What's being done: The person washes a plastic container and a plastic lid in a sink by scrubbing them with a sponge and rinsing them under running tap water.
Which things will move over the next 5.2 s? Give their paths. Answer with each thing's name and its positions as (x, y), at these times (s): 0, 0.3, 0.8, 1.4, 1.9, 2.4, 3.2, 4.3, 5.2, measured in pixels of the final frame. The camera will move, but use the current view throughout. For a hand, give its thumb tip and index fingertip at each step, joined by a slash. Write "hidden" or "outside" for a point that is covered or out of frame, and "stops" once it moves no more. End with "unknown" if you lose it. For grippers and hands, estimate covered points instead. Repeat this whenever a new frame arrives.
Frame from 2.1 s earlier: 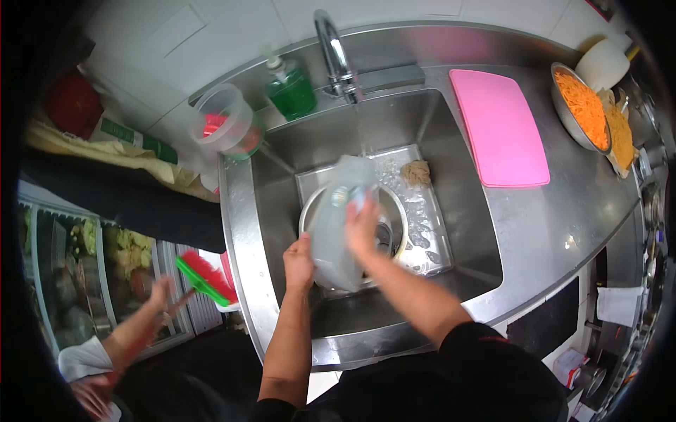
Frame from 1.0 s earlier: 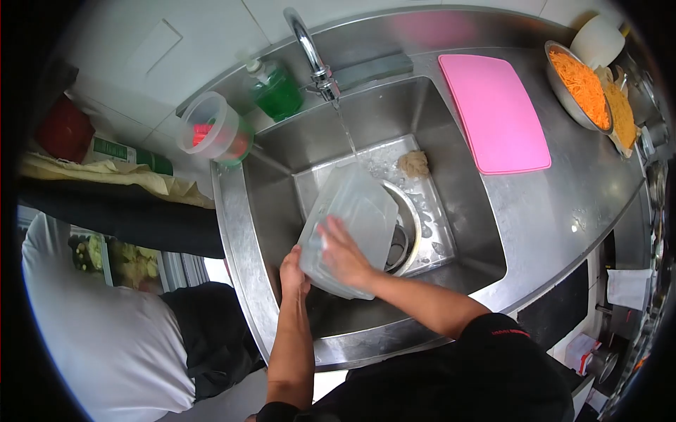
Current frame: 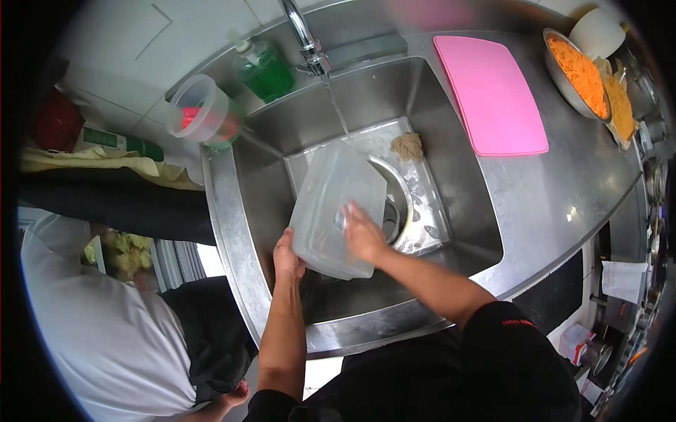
translucent rectangular plastic container: (338, 211) (340, 207) (339, 208) (336, 208) (337, 207) (354, 204) (347, 212) (359, 206) (370, 201)
light blue sponge: (343, 217) (321, 249) (336, 246) (375, 193) (369, 199) (392, 158) (415, 238) (441, 236) (320, 186)
left hand: (289, 229)/(301, 226) (288, 228)/(299, 224) (289, 223)/(299, 230) (286, 225)/(299, 223) (292, 222)/(306, 226) (376, 228)/(367, 241) (390, 235)/(378, 243) (327, 244)/(309, 225) (334, 263)/(312, 223)
right hand: (347, 225)/(345, 200) (331, 263)/(328, 237) (328, 254)/(345, 240) (361, 199)/(378, 196) (355, 194)/(374, 196) (379, 164)/(394, 154) (418, 189)/(394, 212) (421, 205)/(424, 212) (319, 203)/(320, 184)

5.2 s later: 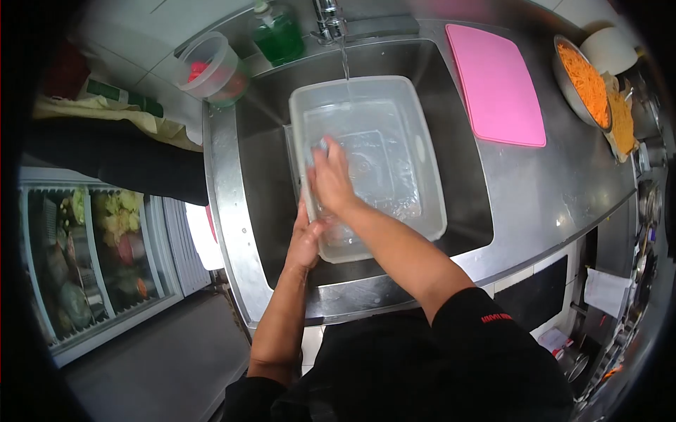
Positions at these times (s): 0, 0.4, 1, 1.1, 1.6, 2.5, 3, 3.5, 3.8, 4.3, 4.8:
translucent rectangular plastic container: (369, 167) (347, 155) (341, 168) (359, 154) (358, 153) (332, 165) (413, 174) (378, 163) (352, 152) (323, 149) (336, 152)
light blue sponge: (320, 150) (317, 239) (347, 241) (346, 232) hidden hidden hidden hidden (369, 226) (322, 236) (353, 230)
left hand: (328, 225)/(308, 185) (314, 212)/(290, 177) (282, 192)/(279, 166) (274, 184)/(274, 165) (301, 206)/(306, 197) (251, 190)/(256, 181) (395, 206)/(400, 211) (351, 194)/(364, 198) (323, 196)/(334, 191) (297, 191)/(288, 182) (296, 179)/(270, 147)
right hand: (317, 167)/(319, 148) (311, 235)/(310, 230) (355, 253)/(348, 240) (348, 247)/(338, 231) (331, 265)/(309, 233) (352, 223)/(351, 215) (346, 221)/(347, 209) (360, 249)/(354, 228) (380, 261)/(370, 225) (333, 261)/(324, 229) (364, 242)/(350, 220)

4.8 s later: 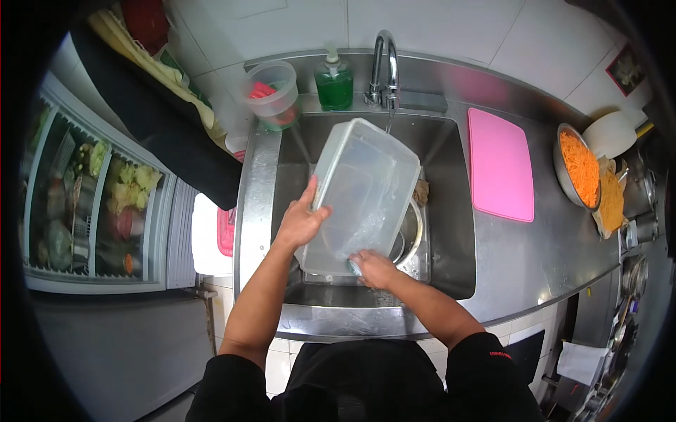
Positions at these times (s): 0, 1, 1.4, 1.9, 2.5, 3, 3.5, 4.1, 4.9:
translucent rectangular plastic container: (360, 197) (365, 192) (344, 192) (322, 225) (320, 221) (355, 211) (350, 222) (356, 225) (357, 227)
light blue sponge: (355, 267) (362, 265) (366, 265) (257, 73) (265, 62) (325, 203) (356, 162) (331, 183) (336, 182)
left hand: (327, 209)/(310, 178) (337, 233)/(336, 191) (336, 228)/(331, 185) (318, 251)/(298, 219) (314, 244)/(293, 220) (323, 233)/(307, 208) (323, 248)/(303, 224) (319, 248)/(305, 220) (318, 247)/(307, 217)
right hand: (362, 280)/(354, 258) (347, 250)/(346, 244) (370, 267)/(360, 251) (258, 81)/(261, 67) (265, 68)/(269, 57) (327, 207)/(328, 188) (359, 167)/(365, 158) (326, 200)/(332, 181) (330, 208)/(337, 181)

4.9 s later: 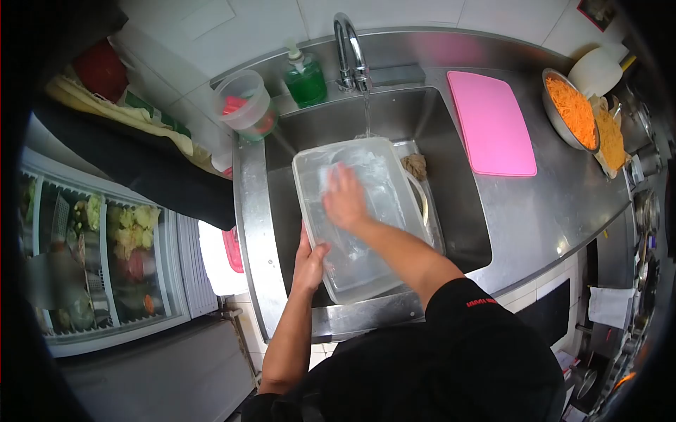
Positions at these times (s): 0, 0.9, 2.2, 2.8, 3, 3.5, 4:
translucent rectangular plastic container: (359, 218) (345, 195) (356, 210) (366, 224) (390, 214) (370, 204) (369, 198)
light blue sponge: (328, 177) (357, 244) hidden (390, 235) (375, 178) (376, 176) (359, 191)
left hand: (324, 247)/(307, 220) (318, 228)/(295, 193) (325, 229)/(307, 200) (339, 225)/(325, 211) (361, 221)/(353, 225) (347, 205)/(355, 221) (334, 196)/(349, 217)
right hand: (328, 204)/(328, 176) (358, 250)/(355, 242) (377, 239)/(377, 231) (394, 246)/(386, 229) (382, 196)/(378, 173) (376, 192)/(374, 175) (364, 200)/(361, 185)

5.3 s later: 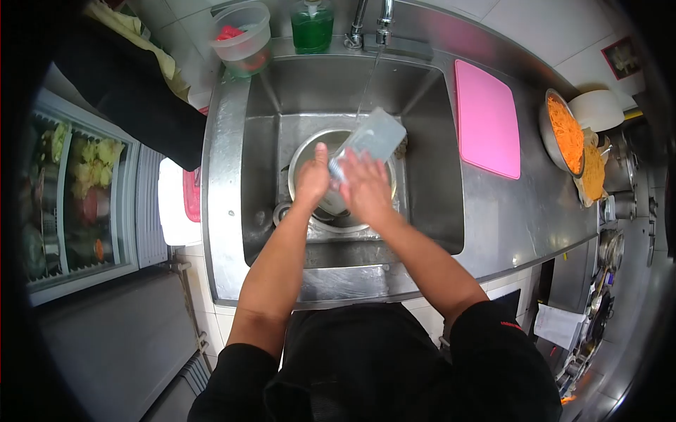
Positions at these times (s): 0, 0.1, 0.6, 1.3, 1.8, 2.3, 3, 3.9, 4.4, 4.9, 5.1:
translucent rectangular plastic container: (363, 156) (363, 154) (362, 134) (373, 132) (370, 133) (365, 131) (345, 140) (321, 132) (324, 138) stops
pink plastic lid: (487, 119) (487, 119) (487, 119) (487, 119) (487, 119) (487, 119) (487, 119) (487, 119) (487, 119) (465, 127) (409, 145)
light blue sponge: (338, 168) (363, 132) (344, 160) (341, 153) (336, 155) (339, 134) (351, 132) (380, 177) (450, 175) (460, 207) (458, 198)
left hand: (320, 145)/(331, 170) (332, 156)/(337, 177) (346, 178)/(346, 168) (351, 175)/(353, 174) (344, 172)/(345, 169) (336, 171)/(337, 170) (326, 149)/(322, 160) (275, 139)/(279, 146) (435, 158)/(421, 153) (433, 140)/(431, 144) (366, 143)/(371, 138)
right hand: (347, 178)/(349, 153) (361, 149)/(368, 128) (348, 177)/(354, 148) (336, 174)/(334, 152) (333, 169)/(334, 152) (336, 148)/(341, 128) (347, 148)/(357, 124) (380, 171)/(378, 170) (452, 171)/(463, 162) (463, 202)/(459, 198) (458, 192)/(455, 179)

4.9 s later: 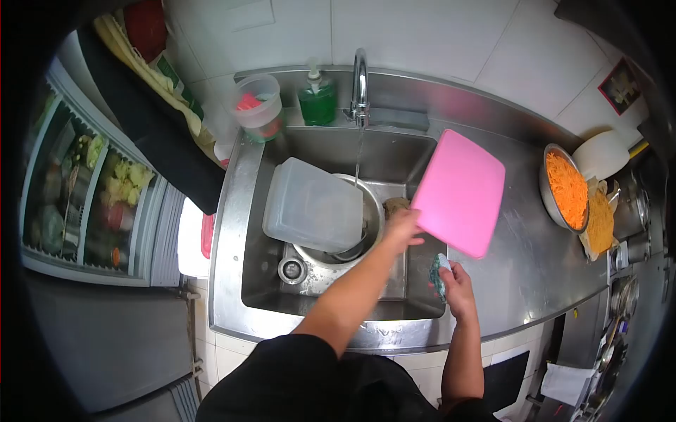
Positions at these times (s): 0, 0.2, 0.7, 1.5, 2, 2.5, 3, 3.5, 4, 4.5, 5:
pink plastic lid: (458, 194) (400, 214) (308, 229) (300, 239) (360, 191) (372, 211) (354, 199) (357, 214) (355, 221) (327, 245) (326, 250)
light blue sponge: (439, 273) (431, 265) (327, 200) (331, 200) (360, 149) (355, 156) (398, 221) (406, 227) (330, 203) (304, 207) (317, 212)
left hand: (418, 210)/(419, 213) (353, 212)/(361, 207) (279, 237)/(279, 219) (267, 244)/(268, 226) (348, 145)/(358, 153) (348, 155)/(362, 161) (321, 180)/(336, 183) (315, 242)/(309, 206) (327, 245)/(334, 231) (300, 254)/(303, 237) (296, 242)/(302, 237)
right hand: (441, 269)/(440, 265) (430, 260)/(431, 247) (312, 207)/(317, 197) (323, 209)/(334, 202) (353, 155)/(361, 148) (352, 170)/(363, 157) (394, 212)/(390, 217) (401, 208)/(397, 206) (334, 207)/(346, 192) (306, 215)/(311, 202) (310, 220)/(315, 209)

